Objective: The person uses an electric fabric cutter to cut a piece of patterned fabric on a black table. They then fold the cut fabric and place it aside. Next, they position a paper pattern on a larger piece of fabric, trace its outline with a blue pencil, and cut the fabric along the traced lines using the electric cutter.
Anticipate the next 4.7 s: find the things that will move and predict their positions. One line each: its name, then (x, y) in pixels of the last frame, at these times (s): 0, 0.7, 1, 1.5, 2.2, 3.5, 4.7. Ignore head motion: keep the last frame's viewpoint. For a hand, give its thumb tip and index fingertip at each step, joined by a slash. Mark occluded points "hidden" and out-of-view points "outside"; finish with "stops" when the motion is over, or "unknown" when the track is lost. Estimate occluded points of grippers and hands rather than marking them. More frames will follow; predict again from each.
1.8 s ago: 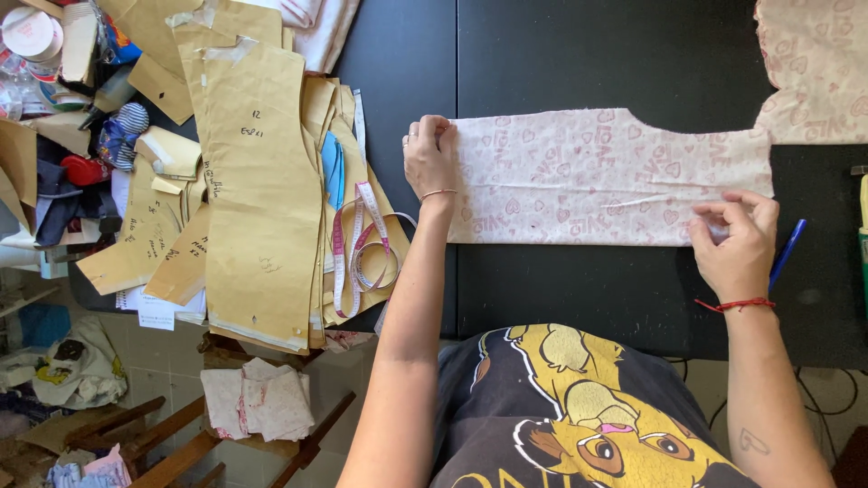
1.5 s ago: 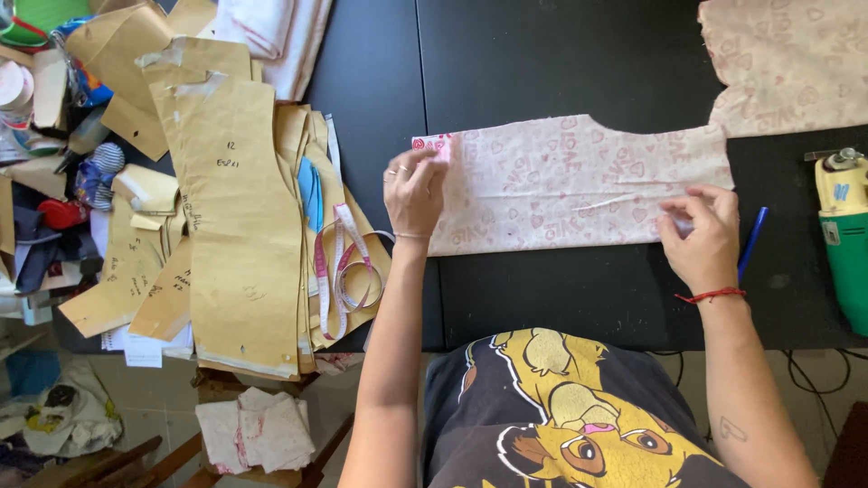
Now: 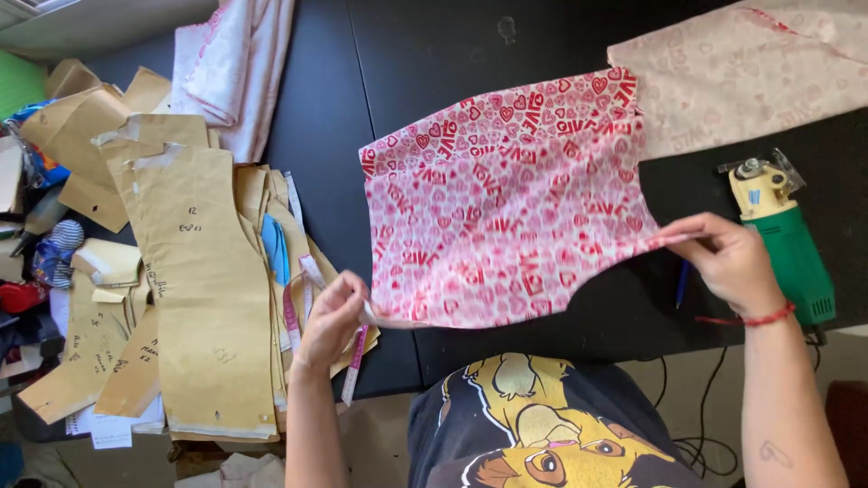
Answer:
green electric fabric cutter: (783, 241) (783, 241) (783, 241) (770, 215) (666, 374) (624, 305) (627, 269)
left hand: (363, 298)/(363, 298) (359, 216)/(361, 215) (357, 198)/(357, 196) (560, 248)/(566, 226) (599, 283)/(611, 278) (586, 269)/(591, 271) (583, 268)/(589, 272)
right hand: (666, 240)/(664, 237) (637, 205)/(641, 200) (635, 194)/(644, 185) (736, 252)/(806, 217) (646, 370)/(664, 371) (610, 292)/(627, 298) (630, 258)/(641, 269)

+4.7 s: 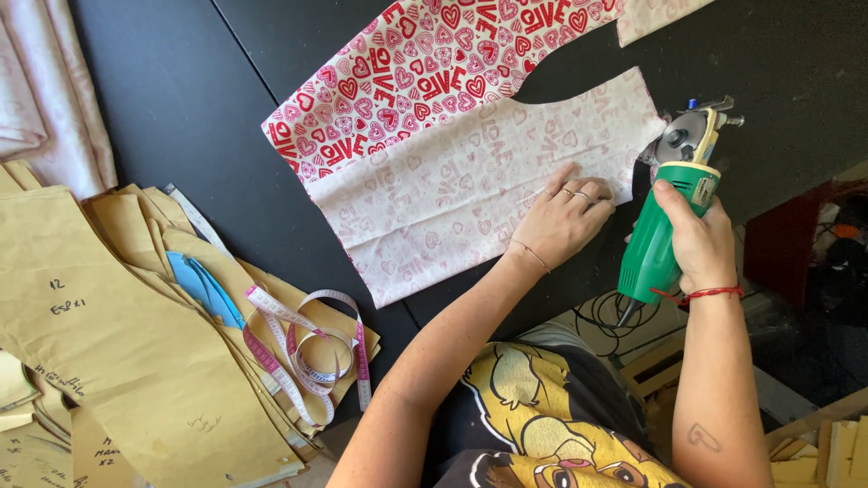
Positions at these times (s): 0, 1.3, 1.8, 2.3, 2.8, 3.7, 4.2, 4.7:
red heart-print cut fabric piece: (431, 68) (431, 68) (431, 68) (450, 44) (471, 58) (505, 188) (568, 151) (522, 202)
green electric fabric cutter: (671, 206) (799, 135) (798, 142) (798, 148) stops
small fabric scrap: hidden (575, 271) outside hidden hidden hidden hidden hidden
left hand: (599, 205)/(607, 207) (610, 266)/(618, 250) outside (285, 317)/(280, 308) (299, 93)/(275, 91) (404, 291)/(400, 295) (333, 308)/(341, 315) (412, 357)/(431, 340)
right hand: (659, 184)/(665, 187) (739, 157)/(826, 123) unknown

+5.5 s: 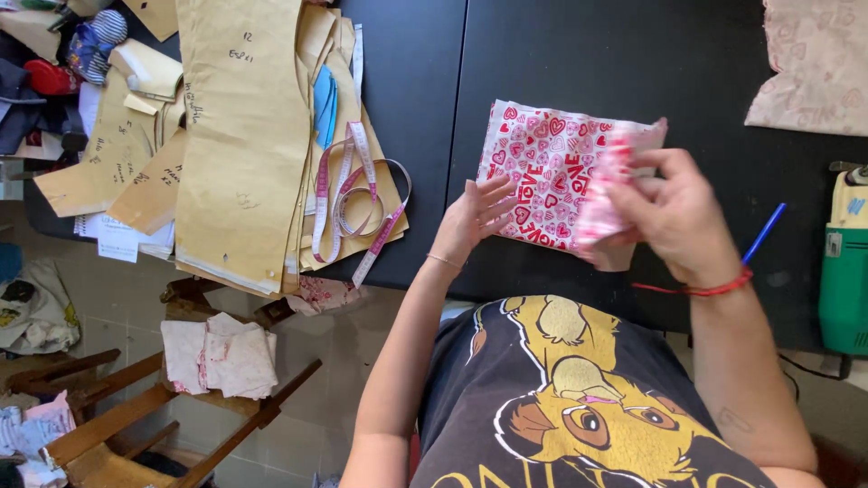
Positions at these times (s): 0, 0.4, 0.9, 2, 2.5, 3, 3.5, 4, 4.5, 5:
pale cut fabric piece, reverse side out: (597, 224) (565, 194) (561, 179) (561, 179) (561, 179) (561, 179) (561, 179) (561, 179) (567, 187) outside
red heart-print cut fabric piece: (549, 174) (552, 132) (555, 122) (555, 122) (555, 122) (555, 122) (555, 122) (555, 122) (554, 125) outside
blue pen: (764, 233) (760, 248) (730, 227) (749, 246) (752, 235) (637, 297) (656, 294) (531, 195) (547, 170) (566, 195)
roll of masking tape: (359, 211) (359, 211) (353, 212) (585, 276) (584, 272) (546, 230) (474, 159) (425, 112) stops
left hand: (469, 180)/(506, 179) (506, 194)/(501, 161) (365, 233)/(366, 222) (577, 286)/(562, 301) (575, 286)/(560, 297) (569, 250)/(559, 253) (493, 194)/(492, 188) (457, 154)/(455, 123) (507, 179)/(487, 168) outside
right hand: (624, 191)/(639, 163) (744, 246)/(773, 268) (719, 221)/(714, 229) (612, 232)/(621, 264) (631, 225)/(641, 262) (583, 228)/(580, 232) (606, 215)/(601, 231) (547, 172)/(547, 165) (539, 156)/(556, 145) (554, 182)/(564, 172)

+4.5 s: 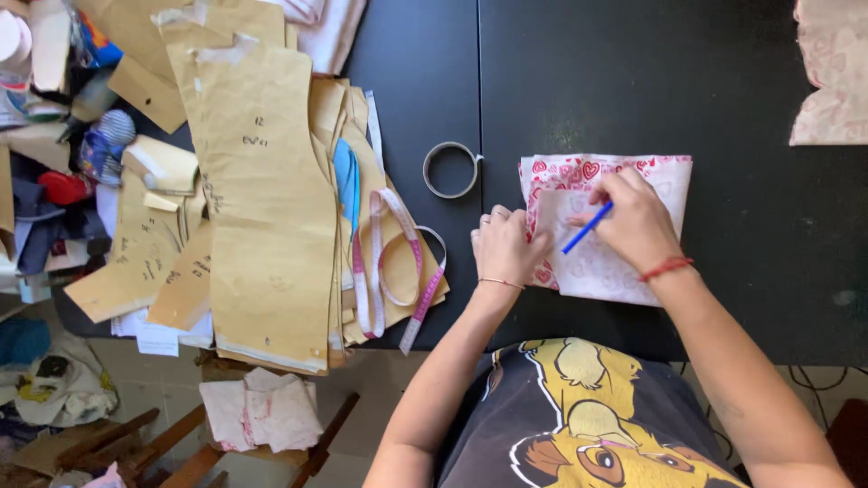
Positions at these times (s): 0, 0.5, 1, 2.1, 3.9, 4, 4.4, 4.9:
pale cut fabric piece, reverse side out: (604, 230) (387, 30) outside stops
red heart-print cut fabric piece: (583, 172) outside outside hidden hidden hidden hidden hidden
blue pen: (587, 228) (613, 255) (532, 198) (499, 206) stops
large pale heart-print fabric: (833, 75) (833, 75) (833, 75) outside outside outside (791, 76) (788, 106)
left hand: (544, 236)/(521, 227) (314, 3)/outside (334, 44)/outside (840, 39)/(842, 3) (448, 4)/outside (491, 128)/(501, 103) (544, 233)/(560, 239) (543, 252)/(560, 264)
right hand: (576, 212)/(593, 201) (598, 240)/(606, 229) (524, 236)/(538, 238) outside unknown

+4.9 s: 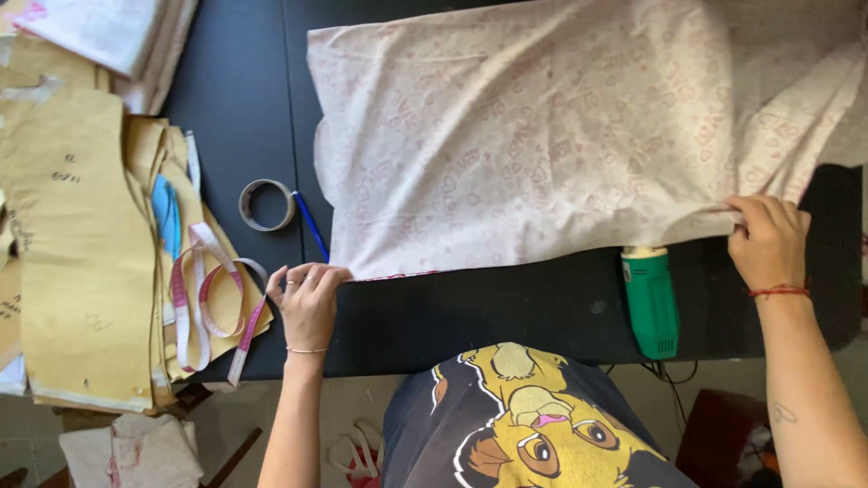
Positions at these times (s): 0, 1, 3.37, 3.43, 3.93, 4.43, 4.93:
large pale heart-print fabric: (556, 142) (553, 121) (529, 87) (539, 101) (566, 169) (531, 118) (509, 122)
left hand: (328, 269)/(345, 280) (333, 197)/(326, 191) (267, 228)/(280, 226) (292, 244)/(306, 242) (358, 333)/(358, 337) (298, 142)/(302, 150) (296, 135)/(295, 139)
right hand: (747, 228)/(730, 203) (651, 182)/(655, 158) (778, 145)/(767, 148) (768, 155)/(758, 159) (797, 201)/(783, 218) (729, 18)/(728, 19) (668, 8)/(670, 12)

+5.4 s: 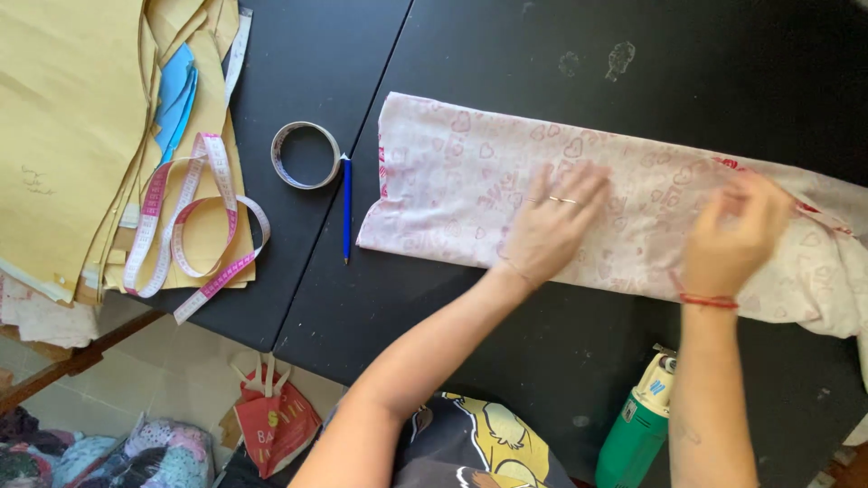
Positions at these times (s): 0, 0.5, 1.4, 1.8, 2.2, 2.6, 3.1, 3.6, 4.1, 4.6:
large pale heart-print fabric: (617, 210) (495, 186) stops
left hand: (567, 200)/(600, 178) (474, 165)/(465, 115) (488, 263)/(475, 229) (455, 305)/(432, 269) (327, 315)/(333, 308) outside outside outside outside (41, 132)/(37, 110)
right hand: (719, 192)/(728, 181) (679, 200)/(725, 154) (557, 258)/(589, 219) (489, 318)/(497, 278) (378, 299)/(380, 284) (282, 230)/(291, 228) (86, 250)/(93, 221) (122, 244)/(134, 218) (98, 230)/(104, 213) (75, 95)/(126, 79)

